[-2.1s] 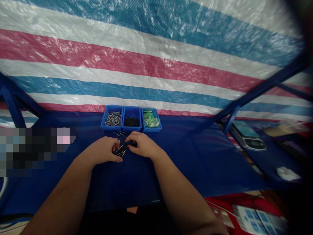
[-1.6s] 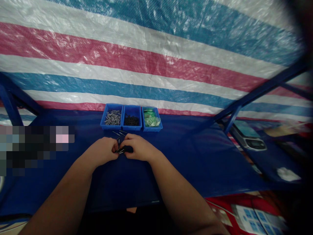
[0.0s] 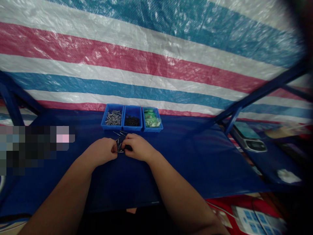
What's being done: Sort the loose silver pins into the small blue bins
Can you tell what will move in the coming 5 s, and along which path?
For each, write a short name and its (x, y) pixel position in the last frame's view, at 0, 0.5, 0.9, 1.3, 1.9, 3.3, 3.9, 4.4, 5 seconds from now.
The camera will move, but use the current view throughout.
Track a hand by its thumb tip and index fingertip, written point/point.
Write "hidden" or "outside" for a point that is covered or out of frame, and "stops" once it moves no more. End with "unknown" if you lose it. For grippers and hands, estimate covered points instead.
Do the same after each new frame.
left hand: (114, 153)/(115, 154) (116, 151)/(116, 150) (116, 152)/(119, 151) (111, 151)/(111, 148) (109, 151)/(112, 147) (112, 148)/(113, 148) (104, 145)/(104, 145) (116, 141)/(116, 138) (123, 138)/(124, 135)
right hand: (126, 150)/(123, 150) (127, 144)/(122, 141) (124, 144)/(120, 144) (124, 145)/(123, 144) (122, 144)/(123, 143) (128, 140)/(128, 139) (123, 143)/(121, 141) (129, 142)/(128, 139) (130, 143)/(128, 139)

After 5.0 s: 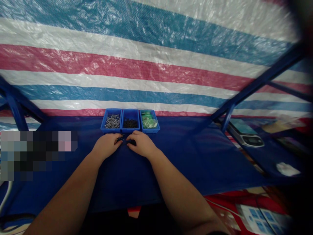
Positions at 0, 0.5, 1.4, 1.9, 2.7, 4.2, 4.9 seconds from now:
left hand: (122, 141)/(123, 137) (118, 139)/(119, 140) (114, 125)/(113, 125) (122, 142)/(120, 140) (117, 144)/(118, 144) (120, 137)/(121, 139) (118, 130)/(120, 129)
right hand: (129, 145)/(127, 141) (124, 145)/(122, 145) (135, 129)/(133, 127) (132, 138)/(131, 137) (126, 156)/(122, 152) (134, 139)/(132, 140) (133, 136)/(132, 136)

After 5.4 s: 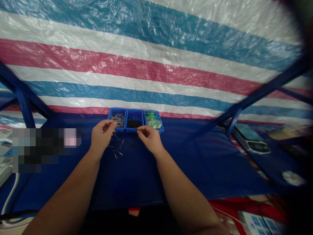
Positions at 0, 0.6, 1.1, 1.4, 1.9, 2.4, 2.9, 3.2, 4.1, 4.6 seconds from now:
silver pin: (117, 136) (117, 136) (117, 136) (117, 136) (117, 136) (117, 136) (119, 137) (118, 141) (120, 126) (116, 121)
left hand: (116, 123)/(115, 122) (118, 122)/(115, 120) (108, 121)/(106, 120) (112, 130)/(112, 128) (117, 136)/(118, 127) (114, 133)/(115, 129) (113, 139)/(117, 136) (115, 139)/(117, 138) (119, 129)/(118, 127) (115, 122)/(113, 121)
right hand: (138, 132)/(137, 130) (139, 131)/(137, 126) (138, 134)/(136, 133) (136, 141)/(134, 138) (134, 143)/(133, 139) (135, 142)/(133, 135) (138, 139)/(134, 136) (142, 138)/(138, 134) (140, 134)/(138, 134) (140, 128)/(139, 125)

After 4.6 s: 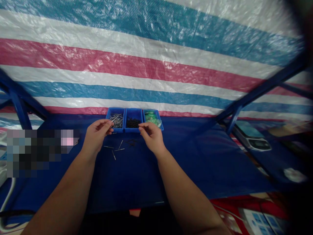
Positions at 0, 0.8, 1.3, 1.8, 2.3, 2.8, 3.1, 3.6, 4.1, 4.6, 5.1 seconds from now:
silver pin: (109, 147) (109, 147) (109, 147) (109, 147) (109, 147) (109, 147) (109, 147) (109, 147) (111, 125) hidden hidden
silver pin: hidden hidden (100, 135) (97, 121) (108, 122) hidden hidden hidden hidden hidden hidden
left hand: (113, 122)/(111, 121) (97, 138)/(96, 135) (98, 138)/(98, 136) (97, 122)/(98, 119) (110, 124)/(109, 121) (114, 133)/(114, 130) (106, 145)/(108, 143) (105, 147)/(105, 146) (110, 127)/(107, 126) (110, 137)/(106, 137) (108, 136)/(109, 134)
right hand: (139, 128)/(138, 124) (139, 137)/(137, 138) (139, 138)/(137, 138) (138, 137)/(136, 137) (138, 137)/(136, 137) (139, 143)/(136, 140) (139, 142)/(137, 141) (138, 140)/(137, 141) (139, 130)/(138, 127) (136, 140)/(133, 137) (133, 140)/(131, 139)

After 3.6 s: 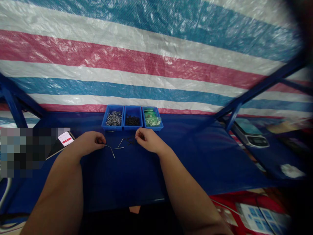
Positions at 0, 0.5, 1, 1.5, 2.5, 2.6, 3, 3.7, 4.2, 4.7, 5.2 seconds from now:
silver pin: (120, 143) (120, 143) (120, 143) (120, 143) (120, 143) (120, 143) (120, 143) (121, 142) (122, 139) (117, 123) hidden
silver pin: (108, 146) (110, 123) hidden hidden hidden hidden hidden hidden hidden hidden hidden
silver pin: (111, 131) (111, 131) (111, 131) (111, 131) (113, 137) (113, 139) (110, 124) hidden hidden hidden hidden
left hand: (104, 145)/(104, 144) (109, 125)/(106, 124) (109, 135)/(105, 136) (107, 135)/(108, 132) (109, 138)/(108, 140) (108, 140)/(108, 142) (112, 124)/(110, 125) (121, 141)/(122, 139) (119, 141)/(124, 137) (118, 125)/(115, 124) (114, 123)/(110, 112)
right hand: (138, 138)/(137, 139) (139, 129)/(138, 125) (136, 138)/(133, 136) (132, 139)/(131, 137) (133, 136)/(131, 137) (134, 135)/(131, 136) (138, 126)/(138, 125) (138, 141)/(132, 139) (138, 141)/(135, 142) (139, 130)/(138, 129) (138, 129)/(136, 124)

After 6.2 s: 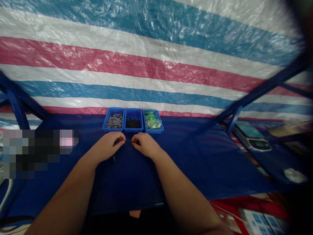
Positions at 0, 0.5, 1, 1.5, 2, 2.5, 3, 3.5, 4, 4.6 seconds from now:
silver pin: (114, 157) (114, 157) (114, 157) (114, 157) (114, 156) (120, 145) (113, 123) hidden hidden hidden
silver pin: (121, 143) (122, 136) (116, 125) hidden hidden hidden hidden hidden hidden hidden
left hand: (124, 141)/(126, 142) (123, 136)/(125, 136) (116, 127)/(116, 125) (114, 124)/(111, 117) (112, 154)/(118, 150) (118, 147)/(118, 148) (112, 124)/(110, 123) (111, 121)/(108, 117) (96, 116)/(96, 118) (102, 120)/(104, 122)
right hand: (135, 144)/(132, 143) (135, 139)/(133, 139) (136, 133)/(135, 133) (133, 133)/(133, 123) (135, 143)/(131, 141) (134, 139)/(132, 140) (137, 131)/(136, 131) (137, 131)/(136, 119) (128, 144)/(127, 139) (136, 126)/(134, 121)

